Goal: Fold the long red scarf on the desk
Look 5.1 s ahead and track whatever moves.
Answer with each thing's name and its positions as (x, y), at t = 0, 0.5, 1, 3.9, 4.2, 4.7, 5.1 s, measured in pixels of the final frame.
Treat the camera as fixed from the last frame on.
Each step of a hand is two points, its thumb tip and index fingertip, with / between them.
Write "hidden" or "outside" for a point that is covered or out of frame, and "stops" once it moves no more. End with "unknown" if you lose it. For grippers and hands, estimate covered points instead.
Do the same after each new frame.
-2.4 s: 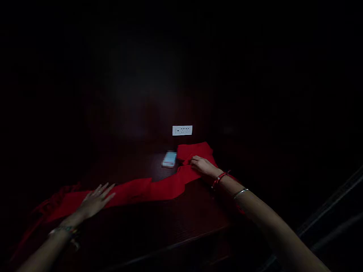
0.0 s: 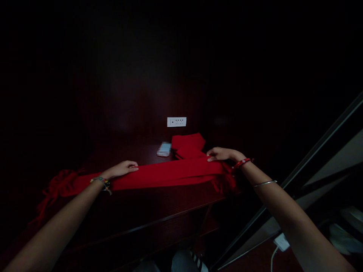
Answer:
long red fringed scarf: (159, 174) (158, 177) (160, 179) (151, 165) (144, 166) (151, 166) (155, 164)
left hand: (139, 169)/(138, 172) (139, 171)/(135, 175) (134, 179)/(136, 174) (134, 168)/(133, 161) (122, 178)/(123, 169) (144, 173)/(147, 167) (147, 176)/(150, 169)

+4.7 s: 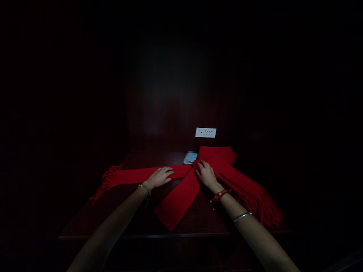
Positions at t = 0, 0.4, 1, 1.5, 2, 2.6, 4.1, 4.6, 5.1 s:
long red fringed scarf: (179, 172) (182, 171) (185, 176) (179, 177) (176, 176) (169, 178) (166, 173) (171, 170) (166, 178)
left hand: (172, 178)/(174, 172) (174, 182)/(176, 175) (177, 181)/(179, 179) (162, 182)/(166, 180) (162, 182)/(163, 175) (128, 175)/(126, 172) (143, 174)/(142, 168) (156, 184)/(160, 179) (157, 181)/(158, 171)
right hand: (198, 170)/(198, 164) (213, 163)/(211, 161) (195, 196)/(190, 187) (199, 204)/(191, 196) (191, 200)/(183, 192) (194, 201)/(185, 194) (187, 171)/(187, 157) (181, 178)/(180, 169) (173, 200)/(168, 192)

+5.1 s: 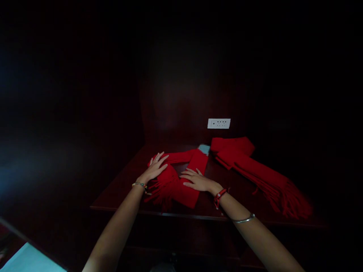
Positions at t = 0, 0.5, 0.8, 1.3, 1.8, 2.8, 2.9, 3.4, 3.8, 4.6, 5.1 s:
long red fringed scarf: (177, 165) (177, 161) (176, 161) (179, 163) (183, 166) (184, 171) (183, 171) (183, 169) (186, 166) (189, 172) (190, 172)
left hand: (169, 167)/(170, 158) (173, 181)/(178, 171) (168, 166)/(170, 162) (174, 179)/(178, 169) (179, 154)/(180, 154) (184, 159)/(183, 159) (188, 165)/(186, 161) (183, 161)/(183, 162) (180, 159)/(181, 159) (186, 172)/(187, 161) (185, 168)/(187, 162)
right hand: (184, 184)/(180, 178) (187, 172)/(187, 171) (184, 172)/(181, 168) (187, 171)/(183, 168) (191, 168)/(192, 168) (185, 158)/(189, 159) (190, 158)/(193, 159) (187, 168)/(185, 164) (200, 158)/(203, 160) (201, 184)/(196, 181) (209, 186)/(204, 184)

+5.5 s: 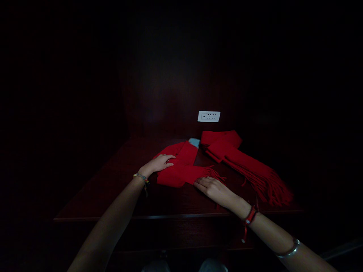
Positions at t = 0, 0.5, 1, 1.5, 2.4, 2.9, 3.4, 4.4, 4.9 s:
long red fringed scarf: (181, 168) (180, 168) (183, 170) (184, 171) (175, 171) (175, 172) (173, 172) (173, 169) (175, 172)
left hand: (173, 164)/(176, 158) (172, 165)/(175, 159) (172, 162)/(172, 151) (166, 154)/(165, 150) (168, 158)/(169, 152) (164, 156)/(168, 154) (160, 158)/(168, 156) (153, 159)/(158, 153) (159, 158)/(162, 155)
right hand: (202, 187)/(194, 185) (198, 169)/(197, 163) (206, 177)/(202, 173) (193, 165)/(191, 155) (177, 156)/(177, 149) (176, 155)/(179, 146) (176, 155)/(178, 148) (180, 171)/(181, 165) (191, 177)/(188, 163)

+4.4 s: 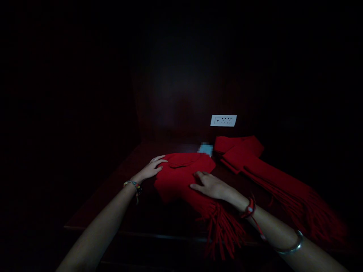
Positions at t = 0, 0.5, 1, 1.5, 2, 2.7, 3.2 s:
long red fringed scarf: (184, 178) (187, 182) (198, 184) (199, 190) (190, 186) (187, 187) (189, 184)
left hand: (163, 166)/(168, 160) (169, 165)/(172, 162) (174, 177)/(185, 165) (176, 177)/(182, 165) (163, 162)/(162, 153) (187, 173)/(185, 163) (188, 163)/(188, 158)
right hand: (192, 182)/(193, 174) (205, 191)/(201, 174) (223, 184)/(217, 169) (226, 194)/(217, 181) (212, 193)/(206, 175) (208, 189)/(204, 170) (210, 189)/(209, 172)

